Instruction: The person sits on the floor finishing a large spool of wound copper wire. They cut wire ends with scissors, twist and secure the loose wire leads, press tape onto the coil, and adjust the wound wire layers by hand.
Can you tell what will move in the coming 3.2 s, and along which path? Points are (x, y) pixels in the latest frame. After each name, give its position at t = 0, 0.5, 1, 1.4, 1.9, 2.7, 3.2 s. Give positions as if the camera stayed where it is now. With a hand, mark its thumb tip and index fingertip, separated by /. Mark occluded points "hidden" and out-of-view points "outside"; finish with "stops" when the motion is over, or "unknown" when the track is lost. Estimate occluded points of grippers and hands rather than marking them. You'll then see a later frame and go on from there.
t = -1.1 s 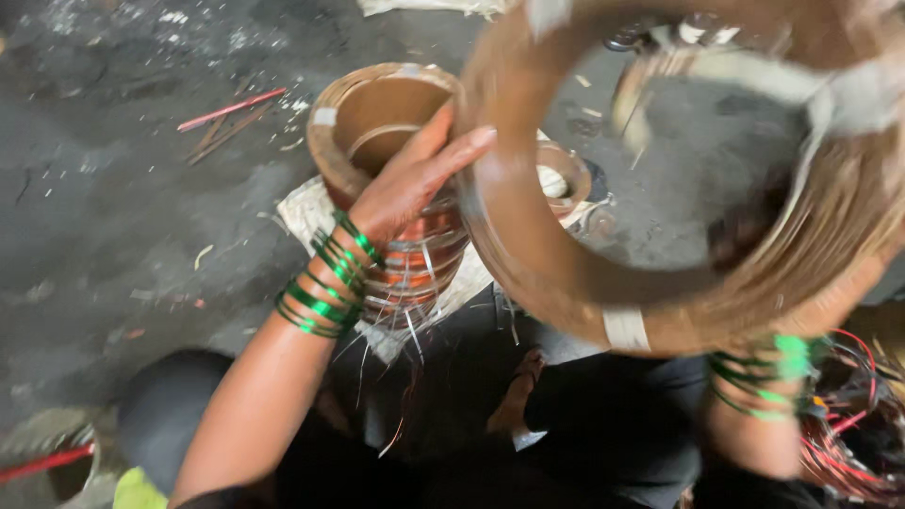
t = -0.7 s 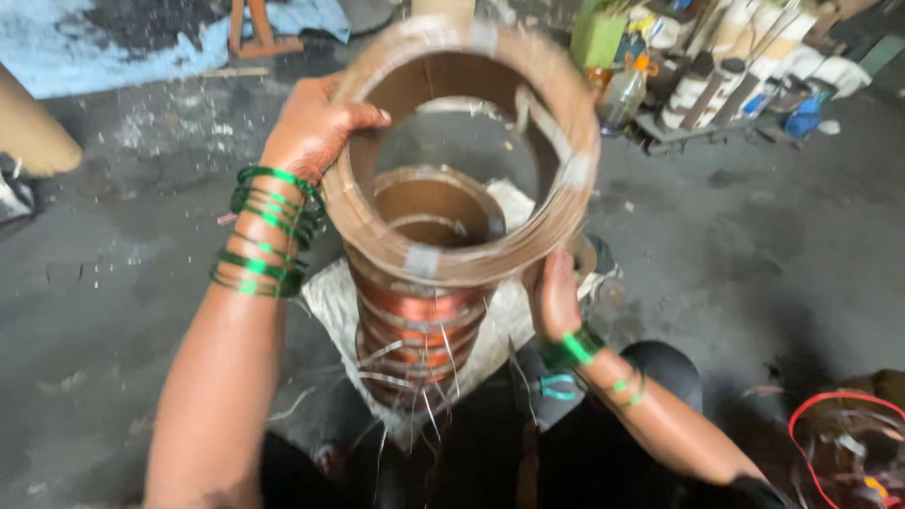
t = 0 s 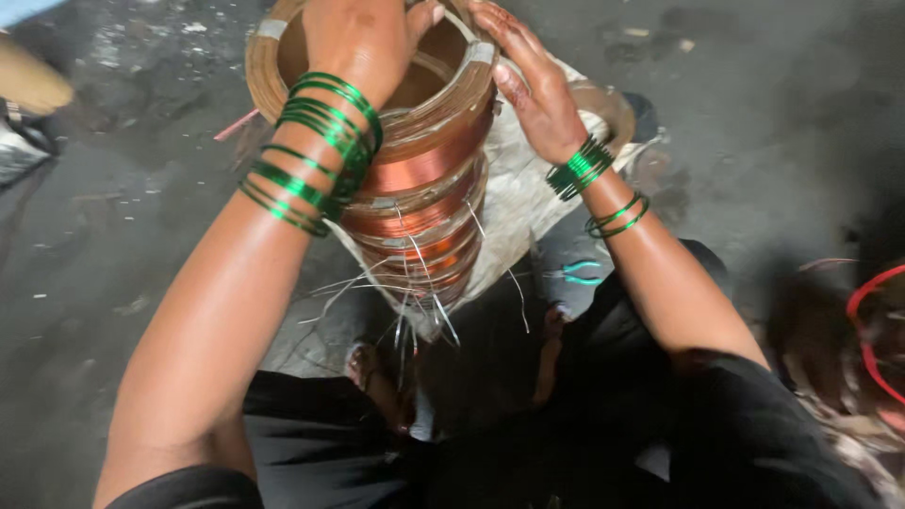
large copper wire coil on a brown spool: (379, 82) (387, 94) (379, 80) (383, 67) (360, 67) (359, 83) (359, 83)
left hand: (430, 12)/(399, 8) (412, 11)/outside (551, 328)/(541, 306) (459, 133)/(409, 93) (373, 154)/(331, 131) (426, 200)/(442, 213) (431, 216)/(440, 223)
right hand: (488, 68)/(479, 9) (489, 68)/(483, 6) (485, 63)/(482, 4) (485, 67)/(479, 8) (464, 167)/(452, 148) (530, 167)/(519, 156) unknown

